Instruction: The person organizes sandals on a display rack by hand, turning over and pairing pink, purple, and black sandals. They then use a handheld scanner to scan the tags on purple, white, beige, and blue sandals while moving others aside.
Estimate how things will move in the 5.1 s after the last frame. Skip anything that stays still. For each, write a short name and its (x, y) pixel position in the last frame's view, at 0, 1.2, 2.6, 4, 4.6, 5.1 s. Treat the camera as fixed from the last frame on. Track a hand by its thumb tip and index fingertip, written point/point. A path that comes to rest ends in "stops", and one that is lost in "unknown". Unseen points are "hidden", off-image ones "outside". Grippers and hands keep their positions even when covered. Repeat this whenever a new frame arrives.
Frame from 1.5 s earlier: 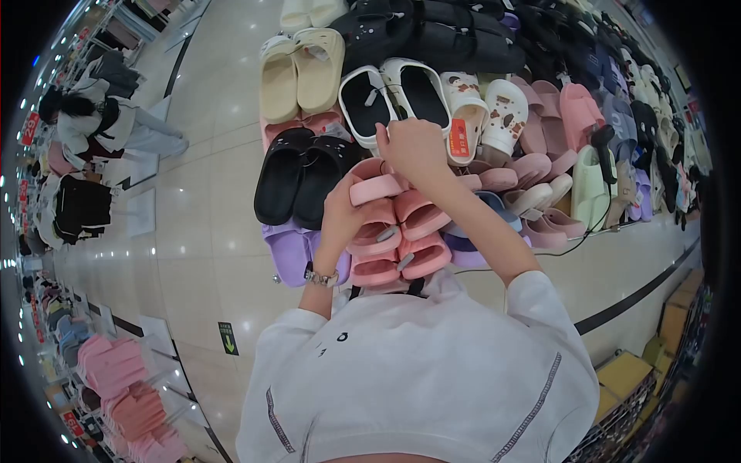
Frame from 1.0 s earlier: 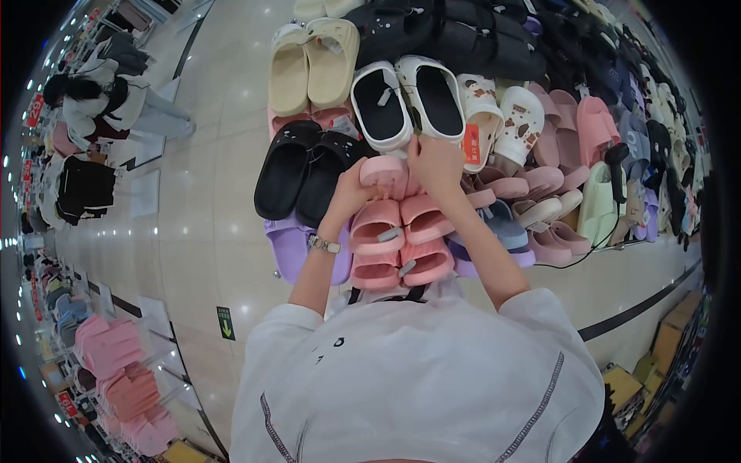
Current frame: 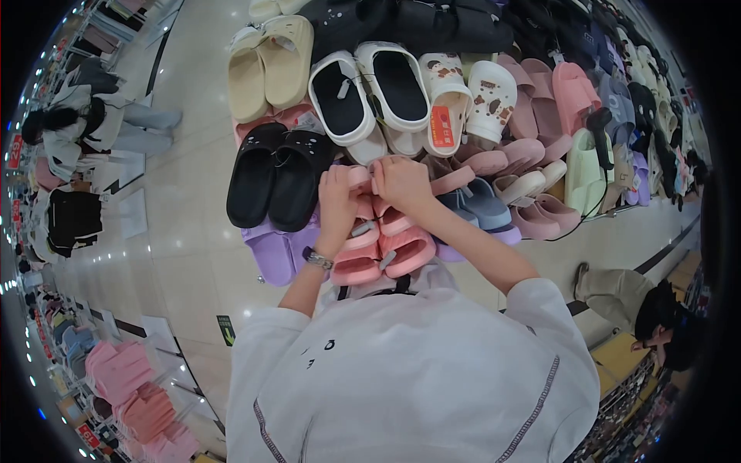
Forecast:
pair of coral pink slide sandals: (383, 258) (385, 261) (393, 271) (531, 182) (505, 237) (392, 295)
pair of coral pink slide sandals: (380, 227) (380, 224) (356, 294) (382, 249) (377, 237) (212, 267)
pair of dusty pink slide sandals: (373, 184) (353, 229) stops
left hand: (355, 191)/(349, 176) (381, 251)/(380, 226) (376, 292)/(358, 246) (405, 281)/(392, 252) (371, 264)/(357, 249) (193, 330)/(182, 321)
right hand: (378, 165)/(383, 170) (404, 279)/(404, 258) (420, 276)/(430, 247) (608, 239)/(602, 223) (577, 278)/(583, 264) (433, 302)/(453, 264)

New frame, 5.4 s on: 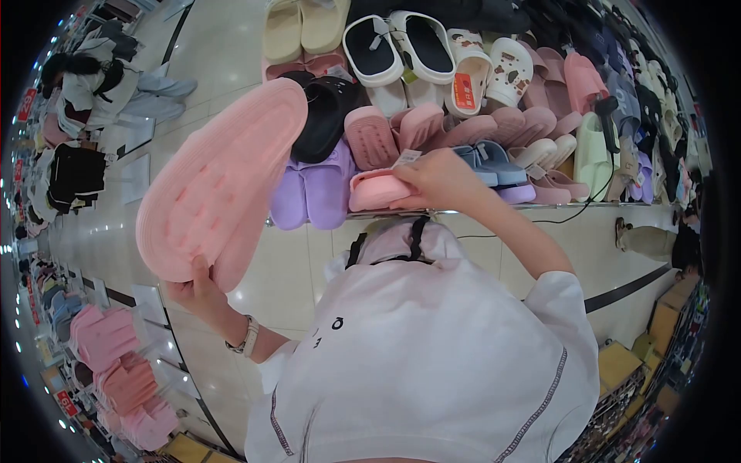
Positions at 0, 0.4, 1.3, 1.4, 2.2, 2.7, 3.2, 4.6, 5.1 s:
pair of coral pink slide sandals: (394, 190) (392, 191) (415, 201) (415, 201) (403, 194) stops
pair of coral pink slide sandals: (222, 185) (235, 175) (367, 125) (379, 118) (407, 143) (401, 149) (396, 156) (395, 163) (397, 164)
left hand: (190, 255)/(181, 247) (198, 260)/(184, 244) (279, 186)/(273, 161) (290, 174)/(287, 152) (407, 219)/(398, 197) (386, 181)/(392, 175) (406, 187)/(406, 183) (373, 166)/(361, 151) (369, 134)/(351, 107)
right hand: (398, 210)/(410, 182) (382, 218)/(390, 191) (474, 88)/(460, 76) (483, 91)/(473, 77) (444, 147)/(461, 120) (428, 174)/(447, 147) (407, 178)/(419, 154) (402, 167)/(406, 149) (413, 114)/(409, 86)

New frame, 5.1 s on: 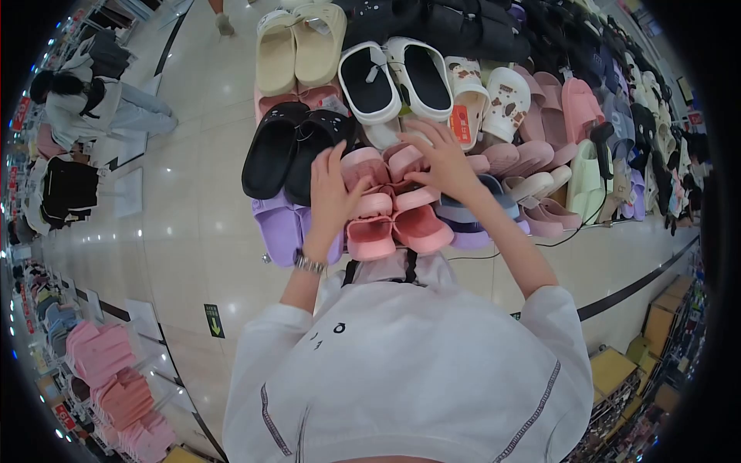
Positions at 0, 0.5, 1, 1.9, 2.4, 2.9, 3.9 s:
left hand: (367, 182)/(349, 154) (362, 172)/(377, 152) (367, 163)/(381, 145) (374, 185)/(394, 171) (376, 181)/(387, 158) (402, 226)/(384, 192) (393, 209)/(383, 200)
right hand: (412, 163)/(410, 137) (399, 178)/(414, 158) (393, 153)/(414, 146) (413, 158)/(418, 149) (421, 157)/(430, 158) (468, 224)/(475, 204) (543, 194)/(554, 181)

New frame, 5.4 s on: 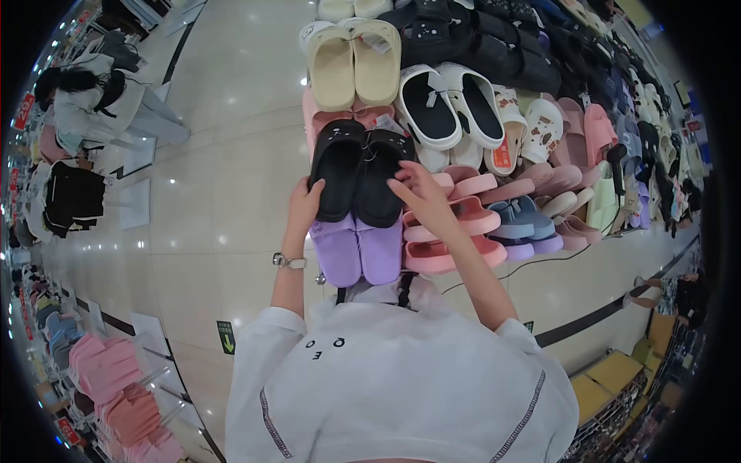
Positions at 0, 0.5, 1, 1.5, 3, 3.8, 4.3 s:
pair of black slide sandals: (360, 174) (355, 185) (554, 275) (569, 314) (520, 229) (475, 200) (475, 207)
left hand: (322, 181)/(313, 178) (344, 235)/(334, 216) (353, 228)/(342, 205) (368, 262)/(356, 257) (444, 225)/(449, 205) (419, 224)/(427, 200) (447, 221)/(445, 186)
right hand: (393, 187)/(401, 169) (360, 159)/(365, 156) (431, 181)/(426, 172) (526, 213)/(521, 196) (529, 244)/(524, 228) (468, 219)/(480, 210) (504, 244)/(488, 236)

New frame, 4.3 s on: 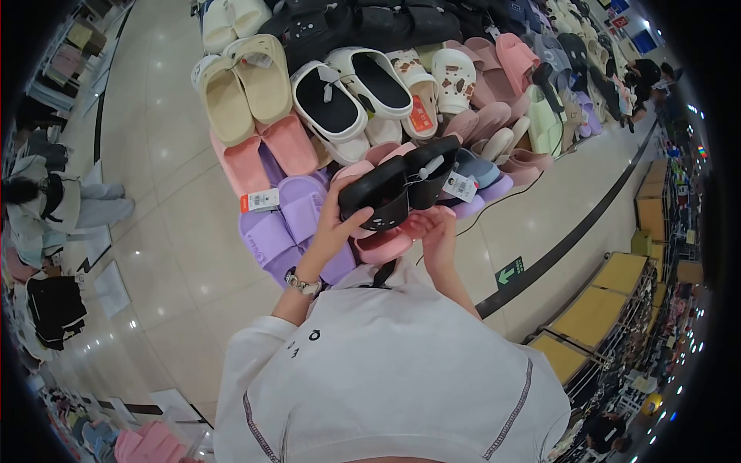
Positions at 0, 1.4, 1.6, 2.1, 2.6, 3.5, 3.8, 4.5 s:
pair of purple slide sandals with tag: (292, 229) (292, 229) (292, 229) (292, 229) (292, 229) (292, 229) (297, 235) (247, 249)
left hand: (371, 212)/(357, 179) (374, 240)/(354, 201) (370, 236)/(354, 203) (364, 233)/(352, 192) (366, 239)/(346, 198) (300, 224)/(271, 208) (303, 223)/(283, 205) (241, 275)/(202, 257)
right hand: (443, 210)/(425, 207) (457, 191)/(436, 210) (441, 193)/(447, 188) (439, 210)/(453, 164) (436, 204)/(447, 153) (447, 193)/(463, 162) (469, 207)/(482, 186) (485, 218)/(486, 211)

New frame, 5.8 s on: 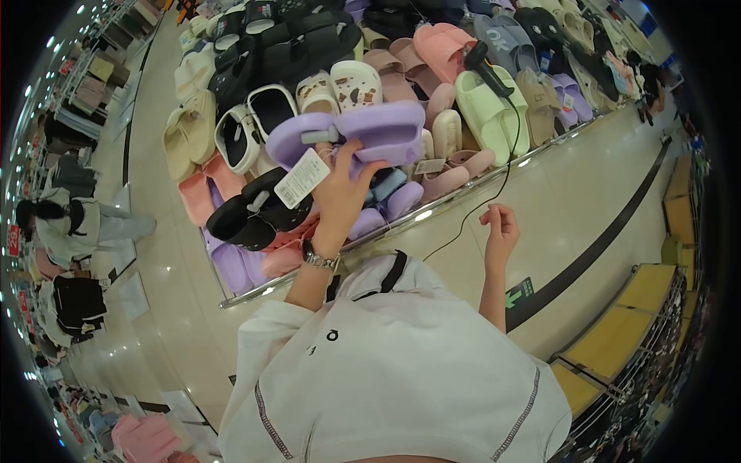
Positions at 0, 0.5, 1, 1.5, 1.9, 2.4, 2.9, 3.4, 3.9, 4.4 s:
pair of purple slide sandals with tag: (347, 140) (362, 155) (358, 162) (356, 150) (372, 175) (367, 172) (378, 176) (370, 173) (365, 161) (354, 157)
left hand: (383, 165)/(357, 148) (390, 173)/(376, 159) (370, 189)/(363, 164) (362, 179)/(346, 148) (371, 198)/(370, 170) (372, 192)/(366, 166) (370, 206)/(382, 176) (351, 216)/(334, 202) (334, 168)/(322, 151) (322, 169)/(308, 157)
right hand: (493, 210)/(490, 208) (468, 202)/(467, 200) (396, 174)/(405, 155) (397, 151)/(406, 138) (403, 187)/(410, 155) (396, 186)/(408, 153) (402, 194)/(410, 164) (415, 181)/(431, 161) (383, 122)/(395, 127) (358, 99)/(369, 110)

